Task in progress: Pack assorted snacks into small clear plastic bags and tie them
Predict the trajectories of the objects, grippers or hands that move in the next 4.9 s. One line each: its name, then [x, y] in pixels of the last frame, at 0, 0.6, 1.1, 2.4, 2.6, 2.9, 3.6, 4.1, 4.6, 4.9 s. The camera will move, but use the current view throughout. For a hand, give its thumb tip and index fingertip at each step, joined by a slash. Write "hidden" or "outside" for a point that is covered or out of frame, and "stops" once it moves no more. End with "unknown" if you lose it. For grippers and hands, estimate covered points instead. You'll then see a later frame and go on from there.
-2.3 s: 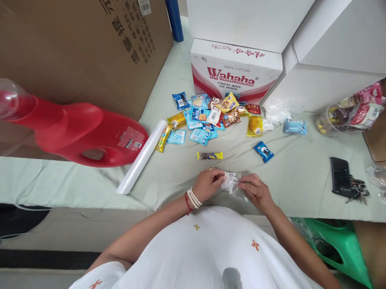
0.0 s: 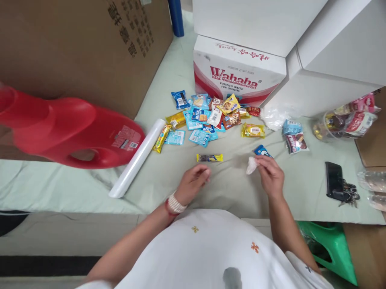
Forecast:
clear plastic sheet: [252, 165] [223, 171] [219, 176] [221, 171] [223, 179] [221, 182] [242, 176] [225, 184] [229, 174] [231, 178]
left hand: [211, 173]/[211, 176] [217, 175]/[211, 177] [210, 178]/[206, 178] [212, 184]/[215, 183] [206, 190]/[210, 191] [202, 188]/[206, 189] [245, 175]/[247, 156] [218, 159]/[215, 168] [225, 179]/[225, 178] [235, 176]/[229, 178]
right hand: [259, 163]/[255, 160] [231, 170]/[230, 172] [231, 179]/[228, 172] [240, 196]/[232, 194] [242, 188]/[236, 182] [228, 171]/[229, 173] [238, 179]/[234, 172] [241, 177]/[237, 174] [241, 171]/[240, 171] [242, 171]/[241, 171]

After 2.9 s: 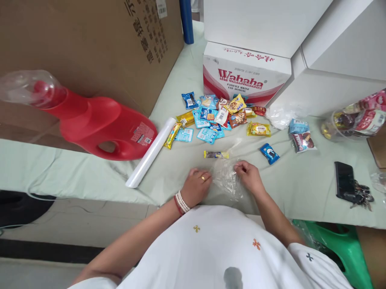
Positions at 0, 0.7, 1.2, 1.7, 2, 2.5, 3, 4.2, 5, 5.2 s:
clear plastic sheet: [227, 177] [248, 170] [231, 179] [235, 168] [237, 172] [235, 174] [239, 169] [227, 170] [223, 175] [215, 174]
left hand: [209, 182]/[213, 183] [251, 167]/[252, 149] [225, 154]/[221, 163] [231, 172]/[232, 171] [241, 170]/[235, 172] [240, 172]/[237, 174] [236, 177]/[225, 176] [197, 172]/[196, 163] [191, 163]/[191, 171] [186, 161]/[183, 160]
right hand: [235, 166]/[235, 168] [244, 174]/[240, 168] [247, 173]/[243, 170] [247, 165]/[246, 166] [248, 165]/[247, 166] [245, 163]/[245, 165] [252, 160]/[253, 161] [248, 189]/[249, 170] [248, 175]/[254, 160] [240, 162]/[240, 160]

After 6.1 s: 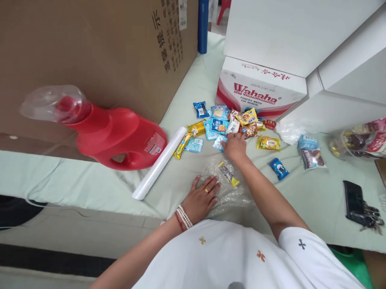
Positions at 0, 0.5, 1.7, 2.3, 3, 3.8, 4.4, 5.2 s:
clear plastic sheet: [228, 185] [230, 183] [233, 184] [229, 187] [221, 189] [219, 178] [215, 192] [228, 191]
stack of light blue snack packets: hidden [223, 135] [219, 131] [226, 187] [221, 189] [221, 189] [217, 190] [220, 188]
left hand: [218, 199]/[221, 186] [217, 199]/[221, 186] [215, 198]/[220, 187] [211, 199]/[215, 187] [206, 231]/[208, 220] [206, 178]/[193, 158] [193, 194]/[197, 196] [222, 192]/[225, 187]
right hand: [224, 142]/[229, 138] [234, 149]/[235, 147] [223, 144]/[218, 142] [230, 187]/[222, 174] [246, 216]/[243, 208] [223, 165]/[221, 153] [223, 202]/[215, 196] [244, 192]/[246, 183]

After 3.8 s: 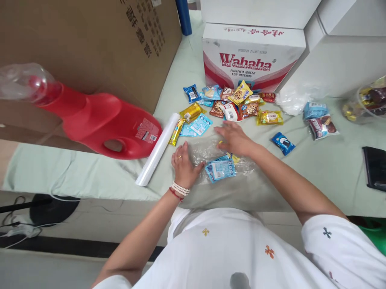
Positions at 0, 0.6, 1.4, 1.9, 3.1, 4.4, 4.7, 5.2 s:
clear plastic sheet: [217, 158] [214, 172] [228, 171] [215, 166] [303, 133] stops
stack of light blue snack packets: [220, 169] [217, 171] [220, 169] [214, 166] [303, 133] stops
clear plastic sheet: hidden hidden hidden hidden hidden [225, 170] [220, 173] [230, 159]
left hand: [205, 161]/[188, 142] [192, 176]/[196, 178] [222, 173]/[225, 168] [216, 173]/[220, 172] [196, 177]/[192, 174] [218, 170]/[215, 173] [211, 166]/[210, 173] [219, 161]/[216, 164]
right hand: [221, 146]/[217, 134] [224, 182]/[216, 177] [245, 169]/[247, 161] [217, 160]/[215, 163] [319, 125]/[322, 124] [236, 168]/[238, 171] [229, 178]/[228, 172] [242, 160]/[238, 159]

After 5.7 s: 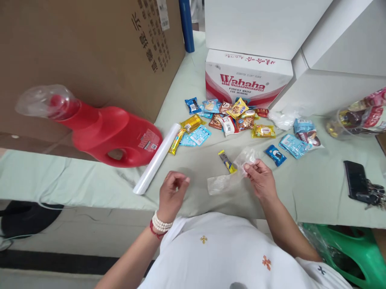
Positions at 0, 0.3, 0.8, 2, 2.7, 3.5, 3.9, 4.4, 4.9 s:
clear plastic sheet: [232, 173] [230, 170] [227, 163] [236, 177] [215, 179] [224, 168] [223, 176] [270, 194] hidden
left hand: [195, 180]/[191, 181] [233, 163]/[232, 164] [227, 160]/[225, 161] [210, 168]/[209, 172] [195, 175]/[189, 181] [208, 176]/[211, 166] [197, 183]/[199, 174] [195, 185]/[198, 183] [195, 180]/[198, 180]
right hand: [244, 166]/[249, 166] [231, 168]/[230, 168] [231, 156]/[232, 157] [265, 159]/[265, 165] [236, 155]/[238, 157] [237, 174]/[237, 163] [254, 190]/[250, 182] [294, 217]/[288, 210] unknown

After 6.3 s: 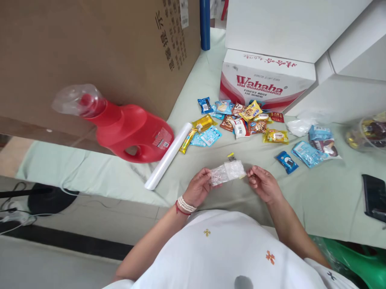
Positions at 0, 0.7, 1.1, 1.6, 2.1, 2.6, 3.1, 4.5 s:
clear plastic sheet: [227, 173] [238, 169] [238, 171] [237, 169] [233, 175] [237, 185] [239, 181] [232, 175]
left hand: [213, 173]/[212, 177] [218, 172]/[216, 174] [233, 168]/[227, 174] [222, 164]/[219, 171] [219, 172]/[217, 177] [233, 173]/[225, 177] [230, 175]/[231, 170] [224, 175]/[221, 172]
right hand: [254, 167]/[253, 176] [241, 176]/[241, 178] [248, 179]/[249, 181] [253, 173]/[251, 175] [245, 172]/[245, 172] [250, 180]/[244, 176] [249, 183]/[243, 183] [244, 177]/[245, 180]

